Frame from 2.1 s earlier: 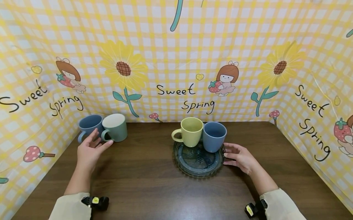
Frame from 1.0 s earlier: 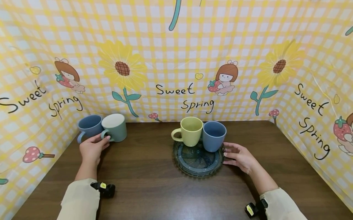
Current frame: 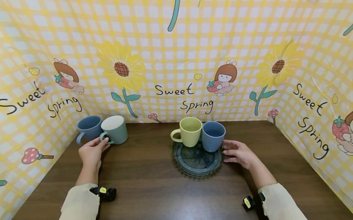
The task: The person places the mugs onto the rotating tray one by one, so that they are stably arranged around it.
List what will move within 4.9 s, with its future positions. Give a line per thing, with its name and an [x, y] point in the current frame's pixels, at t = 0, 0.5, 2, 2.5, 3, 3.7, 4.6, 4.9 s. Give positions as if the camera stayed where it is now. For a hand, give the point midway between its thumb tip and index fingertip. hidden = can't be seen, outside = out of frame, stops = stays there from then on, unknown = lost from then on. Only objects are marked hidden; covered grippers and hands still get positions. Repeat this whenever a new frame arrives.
teal mug with white inside: [115, 130] [117, 130] [123, 132] [126, 133] [129, 134] [135, 135] [141, 135] [143, 135]
yellow-green mug: [190, 131] [191, 131] [194, 131] [194, 130] [196, 130] [197, 130] stops
blue mug: [213, 136] [214, 137] [215, 139] [216, 139] [216, 140] [217, 141] stops
left hand: [103, 136] [104, 137] [108, 139] [111, 140] [113, 141] [118, 142] [124, 142] [125, 141]
right hand: [217, 145] [216, 145] [217, 149] stops

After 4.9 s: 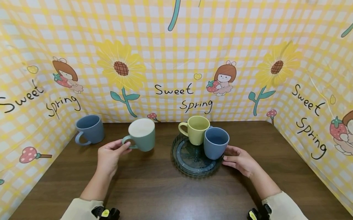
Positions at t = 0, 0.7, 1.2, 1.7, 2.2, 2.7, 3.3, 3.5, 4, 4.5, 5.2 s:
teal mug with white inside: [142, 134] [148, 135] [153, 135] [159, 136] [164, 136] [170, 136] [176, 133] [178, 133] [183, 133] stops
left hand: [125, 141] [130, 140] [134, 140] [139, 141] [146, 140] [151, 140] [158, 138] [161, 138] [167, 140] stops

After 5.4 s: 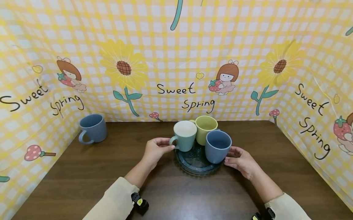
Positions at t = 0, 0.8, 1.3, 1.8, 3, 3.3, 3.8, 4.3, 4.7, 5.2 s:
teal mug with white inside: [185, 135] [185, 135] [186, 134] [186, 133] [188, 133] [189, 132] stops
yellow-green mug: [206, 129] [206, 129] [207, 128] [209, 129] [211, 128] [212, 129] stops
blue mug: [218, 147] [218, 147] [218, 147] [217, 149] [215, 150] [215, 151] [214, 152] stops
left hand: [167, 143] [159, 145] [146, 144] [137, 142] [106, 139] [99, 138] [90, 139] [84, 138] [80, 139] [80, 139]

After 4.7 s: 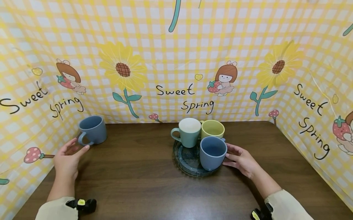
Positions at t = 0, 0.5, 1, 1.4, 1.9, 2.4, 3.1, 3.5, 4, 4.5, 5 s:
blue mug: [93, 130] [93, 130] [93, 130] [93, 130] [92, 132] [97, 131] [102, 132] [106, 133] [112, 132] [120, 132] [130, 131]
left hand: [79, 141] [80, 141] [85, 139] [82, 138] [80, 141] [83, 141] [87, 142] [90, 143] [96, 143] [103, 142] [111, 141]

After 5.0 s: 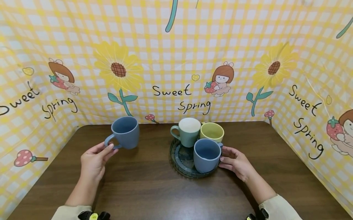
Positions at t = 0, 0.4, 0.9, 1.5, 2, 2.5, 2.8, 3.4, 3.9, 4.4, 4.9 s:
teal mug with white inside: [189, 132] [190, 132] [190, 131] [192, 131] [193, 131] [193, 131] [193, 131] [194, 130] [195, 130] stops
blue mug: [126, 133] [134, 132] [140, 133] [146, 133] [151, 135] [155, 135] [158, 135] [162, 136] [166, 136] [171, 136] [176, 137]
dark glass rotating tray: [192, 158] [191, 158] [191, 158] [189, 158] [188, 158] [188, 158] [188, 158] [187, 158] [186, 159] stops
yellow-green mug: [212, 132] [213, 132] [213, 133] [214, 135] [214, 135] [214, 136] [214, 136] [215, 137] stops
blue mug: [207, 155] [206, 156] [205, 156] [204, 156] [202, 156] [202, 156] [202, 156] [202, 156] [200, 156] stops
left hand: [107, 142] [115, 142] [121, 142] [126, 143] [131, 144] [135, 144] [137, 145] [141, 145] [145, 147] [151, 147] [156, 149]

